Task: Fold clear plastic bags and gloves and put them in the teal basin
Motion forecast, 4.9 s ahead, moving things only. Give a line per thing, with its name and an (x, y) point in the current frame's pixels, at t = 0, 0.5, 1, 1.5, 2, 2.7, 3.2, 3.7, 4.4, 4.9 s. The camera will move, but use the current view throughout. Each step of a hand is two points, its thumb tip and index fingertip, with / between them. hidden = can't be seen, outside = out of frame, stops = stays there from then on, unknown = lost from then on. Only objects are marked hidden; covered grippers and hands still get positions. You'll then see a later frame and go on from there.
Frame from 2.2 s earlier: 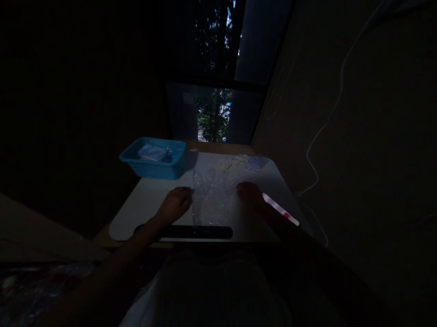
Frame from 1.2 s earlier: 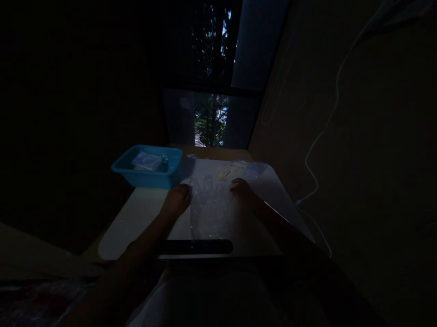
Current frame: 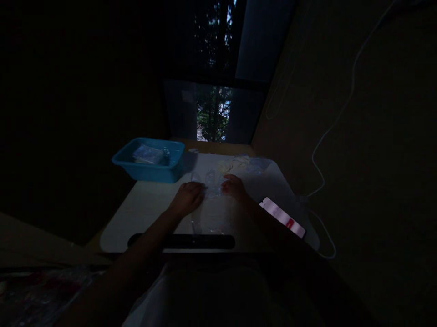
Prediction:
left hand: (202, 195)/(206, 189) (206, 199)/(210, 193) (207, 200)/(211, 193) (208, 200)/(210, 195) (208, 200)/(211, 195) (204, 198)/(210, 189) (186, 240)/(196, 229) (199, 243)/(206, 226) (199, 232)/(206, 228) (198, 227)/(203, 224)
right hand: (225, 182)/(223, 178) (229, 198)/(221, 194) (218, 200)/(214, 195) (228, 197)/(224, 192) (231, 201)/(227, 200) (237, 210)/(231, 205) (232, 237)/(229, 230) (235, 222)/(232, 223) (238, 220)/(232, 216) (237, 219)/(233, 220)

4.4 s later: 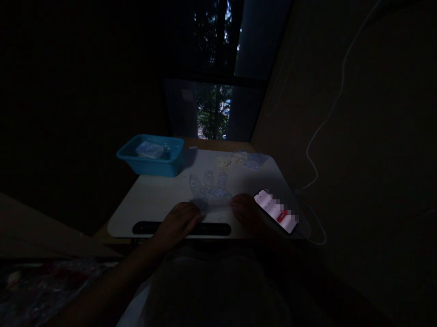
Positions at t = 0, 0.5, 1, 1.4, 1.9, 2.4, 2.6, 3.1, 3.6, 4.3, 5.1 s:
clear plastic glove: (211, 193) (212, 200) (212, 200) (210, 193) (211, 191) (208, 188) (209, 186) (209, 185) (211, 185) (211, 186) (209, 188)
left hand: (197, 218)/(203, 216) (196, 215)/(201, 213) (195, 216)/(200, 214) (194, 211)/(200, 206) (195, 204)/(195, 191) (196, 199)/(194, 187) (196, 194)/(194, 183) (194, 192)/(191, 182) (197, 196)/(193, 183) (198, 199)/(200, 192) (201, 203)/(205, 194)
right hand: (234, 209)/(229, 206) (233, 209)/(230, 210) (232, 210)/(228, 212) (230, 204)/(226, 204) (227, 194)/(224, 194) (221, 184)/(219, 188) (222, 188)/(224, 188) (226, 193)/(225, 197) (228, 191)/(226, 194) (230, 190)/(230, 187) (227, 188)/(227, 188)

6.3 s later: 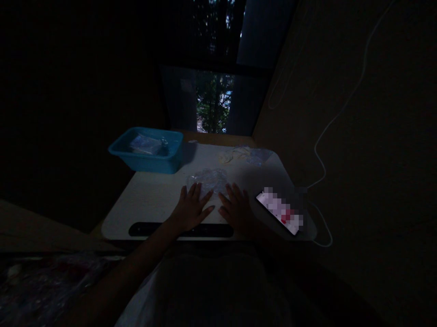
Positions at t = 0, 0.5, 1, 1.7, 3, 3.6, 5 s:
right hand: (220, 209)/(218, 194) (231, 205)/(233, 191) (216, 209)/(215, 194) (227, 204)/(229, 190) (212, 199)/(212, 185) (212, 195)/(211, 183) (212, 189)/(211, 177)

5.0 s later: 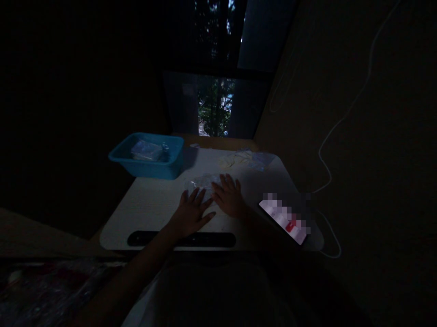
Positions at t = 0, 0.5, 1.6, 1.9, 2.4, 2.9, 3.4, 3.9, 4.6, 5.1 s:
left hand: (212, 215)/(214, 199) (212, 215)/(214, 198) (208, 195)/(203, 185) (208, 195)/(203, 184) (208, 194)/(202, 184) (205, 194)/(202, 183) (210, 205)/(210, 190) (205, 201)/(209, 195) (203, 201)/(209, 196) (175, 177)/(191, 174)
right hand: (213, 195)/(212, 183) (218, 191)/(219, 180) (219, 190)/(220, 178) (217, 182)/(216, 172) (227, 188)/(225, 179) (211, 205)/(212, 207) (218, 197)/(217, 198) (217, 196)/(215, 198) (218, 198)/(215, 198) (227, 182)/(223, 183)

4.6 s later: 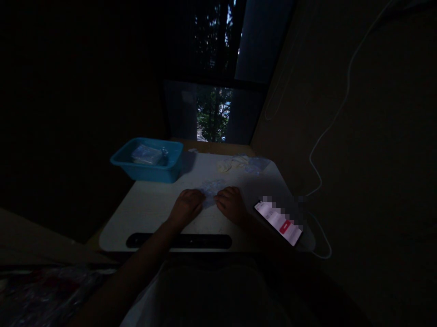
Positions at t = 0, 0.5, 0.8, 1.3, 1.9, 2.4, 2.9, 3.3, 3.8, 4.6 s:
clear plastic glove: (209, 193) (207, 190) (206, 197) (210, 196) (208, 198) (209, 197) (209, 197) (208, 204) (209, 201) (214, 199)
left hand: (201, 203)/(207, 199) (175, 180)/(189, 178) (181, 179)/(196, 188) (201, 197)/(200, 192) (198, 195)/(198, 196) (198, 195)/(198, 196) (198, 193)/(198, 198) (196, 196)/(196, 197) (193, 197)/(196, 199) (210, 215)/(215, 202)
right hand: (215, 201)/(213, 200) (224, 185)/(220, 186) (219, 187)/(219, 191) (219, 190)/(222, 196) (218, 198)/(221, 198) (222, 195)/(225, 200) (223, 195)/(223, 200) (224, 194)/(222, 196) (226, 191)/(223, 196) (220, 204)/(220, 191)

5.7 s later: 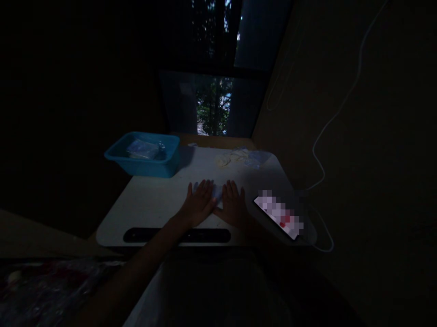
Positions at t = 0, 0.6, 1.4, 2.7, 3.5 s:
left hand: (214, 198)/(214, 185) (216, 198)/(211, 187) (204, 200)/(200, 187) (203, 200)/(199, 187) (197, 183)/(203, 180)

